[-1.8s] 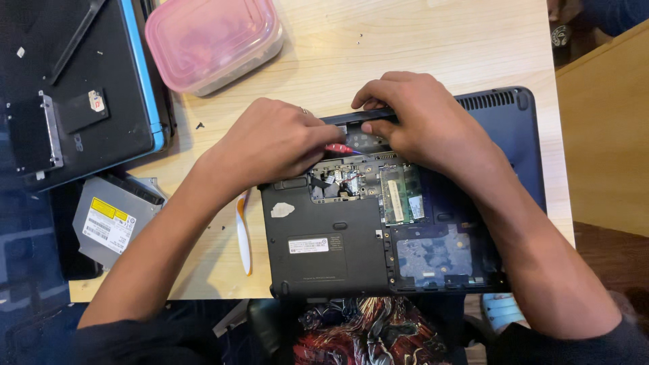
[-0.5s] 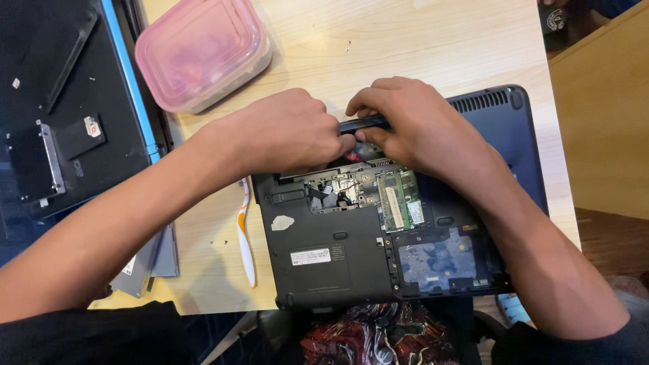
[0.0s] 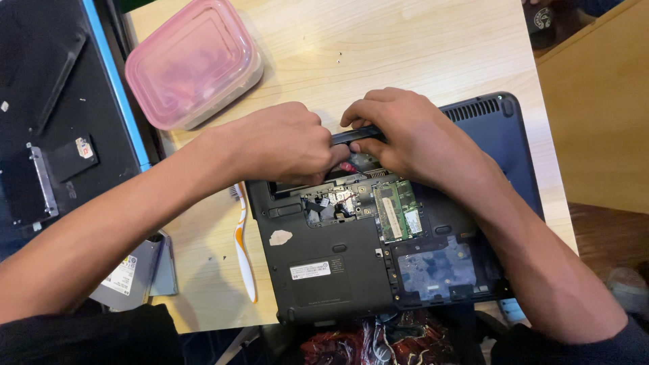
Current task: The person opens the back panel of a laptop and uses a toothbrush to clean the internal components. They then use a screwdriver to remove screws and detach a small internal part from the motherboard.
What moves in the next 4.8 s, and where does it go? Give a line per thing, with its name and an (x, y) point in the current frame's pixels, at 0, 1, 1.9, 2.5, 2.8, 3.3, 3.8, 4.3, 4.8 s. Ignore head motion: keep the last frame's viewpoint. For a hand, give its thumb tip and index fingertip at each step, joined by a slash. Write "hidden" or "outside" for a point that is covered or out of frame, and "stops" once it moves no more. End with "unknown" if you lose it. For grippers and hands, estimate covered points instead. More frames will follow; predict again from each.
red precision screwdriver: (344, 165) (340, 168) (333, 170) (342, 176) (322, 158) (316, 180) (343, 168) (332, 170) (347, 168)
left hand: (324, 166)/(319, 155) (324, 159)/(315, 155) (319, 160)/(314, 154) (322, 156)/(320, 157) (314, 149)/(306, 149) (295, 162)/(318, 159) (310, 163)/(317, 158) (305, 158)/(308, 160) (323, 155)/(323, 155)

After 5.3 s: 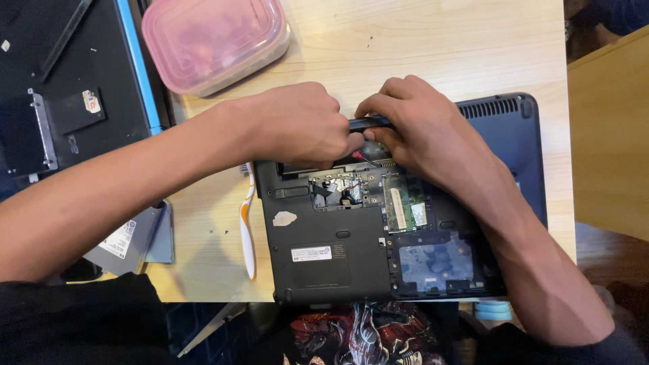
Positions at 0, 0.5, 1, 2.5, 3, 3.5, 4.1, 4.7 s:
red precision screwdriver: (356, 154) (350, 160) (348, 164) hidden hidden hidden (328, 158) hidden
left hand: (338, 141)/(337, 137) (331, 144)/(334, 137) (330, 144)/(329, 142) (312, 162)/(303, 161) (313, 163)/(306, 161) (303, 157)/(308, 156) (338, 156)/(336, 151) (316, 160)/(322, 148)
right hand: (373, 132)/(363, 115) (368, 132)/(362, 116) (367, 130)/(362, 116) (361, 129)/(357, 111) (361, 130)/(356, 111) (360, 130)/(356, 113) (349, 145)/(348, 142) (337, 170)/(321, 128)

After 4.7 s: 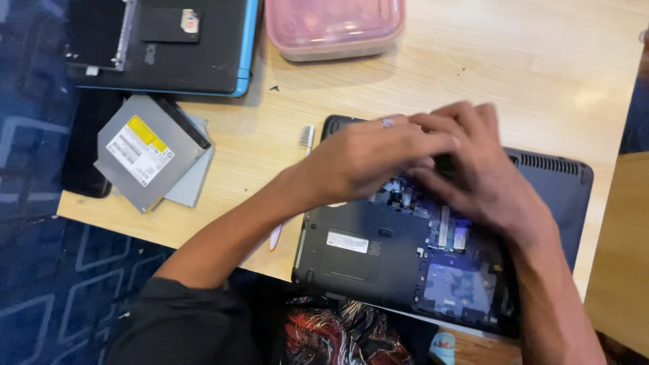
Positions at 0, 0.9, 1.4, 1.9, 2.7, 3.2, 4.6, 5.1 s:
red precision screwdriver: hidden hidden hidden (411, 144) (395, 147) (399, 136) (429, 137) hidden
left hand: (421, 155)/(448, 144) (426, 155)/(445, 144) (412, 163)/(455, 161) (439, 155)/(437, 153) (409, 154)/(436, 155) (438, 153)/(413, 150) (435, 154)/(425, 131) (448, 150)/(453, 137)
right hand: (412, 174)/(411, 130) (423, 153)/(418, 126) (439, 151)/(415, 126) (426, 156)/(416, 125) (422, 155)/(417, 127) (424, 156)/(417, 126) (409, 125)/(437, 143) (420, 148)/(427, 150)

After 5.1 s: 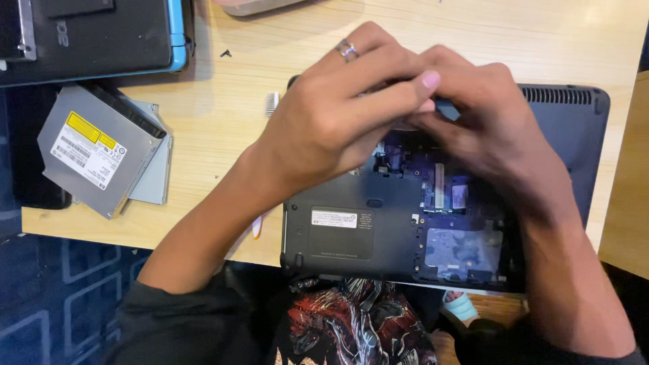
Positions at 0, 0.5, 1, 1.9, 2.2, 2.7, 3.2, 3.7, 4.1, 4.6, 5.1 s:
left hand: (422, 100)/(427, 81) (410, 72)/(417, 65) (407, 88)/(408, 98) (408, 75)/(406, 93) (415, 82)/(414, 98) (421, 84)/(410, 104) (403, 64)/(406, 79) (413, 85)/(420, 102) (416, 88)/(430, 99) (421, 82)/(429, 68) (418, 87)/(436, 73)
right hand: (393, 102)/(403, 104) (394, 98)/(411, 105) (410, 100)/(421, 111) (414, 88)/(440, 121) (431, 91)/(452, 126) (428, 102)/(460, 127) (419, 82)/(445, 116) (421, 101)/(447, 126) (420, 89)/(419, 112) (396, 88)/(419, 94) (400, 103)/(418, 109)

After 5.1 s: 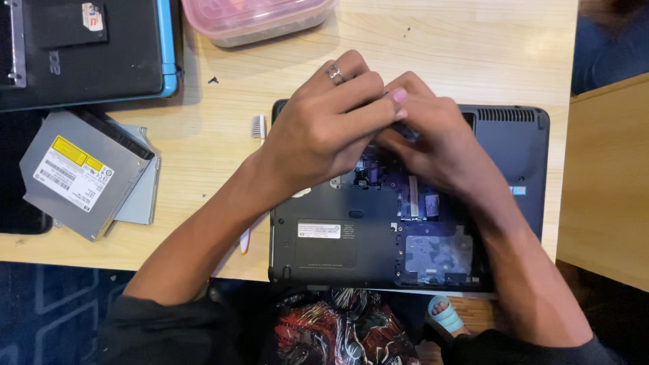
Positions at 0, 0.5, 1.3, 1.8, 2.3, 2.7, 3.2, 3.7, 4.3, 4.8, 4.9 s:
red precision screwdriver: hidden hidden hidden hidden hidden hidden hidden hidden (394, 95) (443, 64) (451, 54)
left hand: (384, 111)/(398, 100) (379, 102)/(388, 95) (387, 96)/(387, 100) (385, 103)/(396, 102) (383, 104)/(396, 102) (383, 90)/(384, 92) (387, 93)/(389, 93) (375, 92)/(394, 92) (387, 98)/(395, 98) (352, 70)/(358, 29) (325, 47)/(337, 35)
right hand: (372, 124)/(387, 129) (368, 126)/(386, 130) (388, 108)/(404, 125) (380, 110)/(408, 132) (376, 123)/(386, 134) (378, 109)/(397, 132) (384, 103)/(406, 132) (376, 113)/(398, 129) (388, 109)/(408, 130) (415, 69)/(419, 67) (430, 56)/(429, 60)

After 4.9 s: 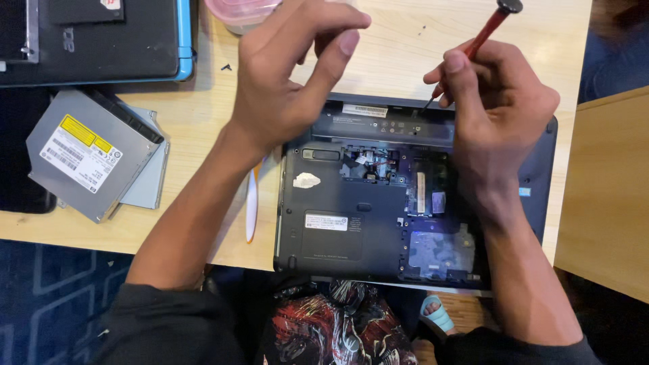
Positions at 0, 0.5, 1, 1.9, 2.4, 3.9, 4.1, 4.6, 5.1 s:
red precision screwdriver: (471, 53) (322, 126) (187, 184) (479, 119) (482, 148) (442, 158) (450, 155) (445, 147) (456, 140)
left hand: (351, 36)/(363, 25) (304, 133)/(294, 130) (204, 198)/(193, 186) (434, 119)/(442, 124) (455, 125)/(461, 128) (425, 145)/(454, 137) (422, 143)/(452, 138) (417, 143)/(446, 137) (407, 139)/(436, 135)
right hand: (450, 53)/(447, 58) (350, 125)/(363, 113) (377, 100)/(380, 104) (536, 29)/(527, 41) (542, 28)/(541, 55) (530, 43)/(519, 67) (533, 46)/(521, 68) (528, 40)/(521, 72) (519, 39)/(518, 69)

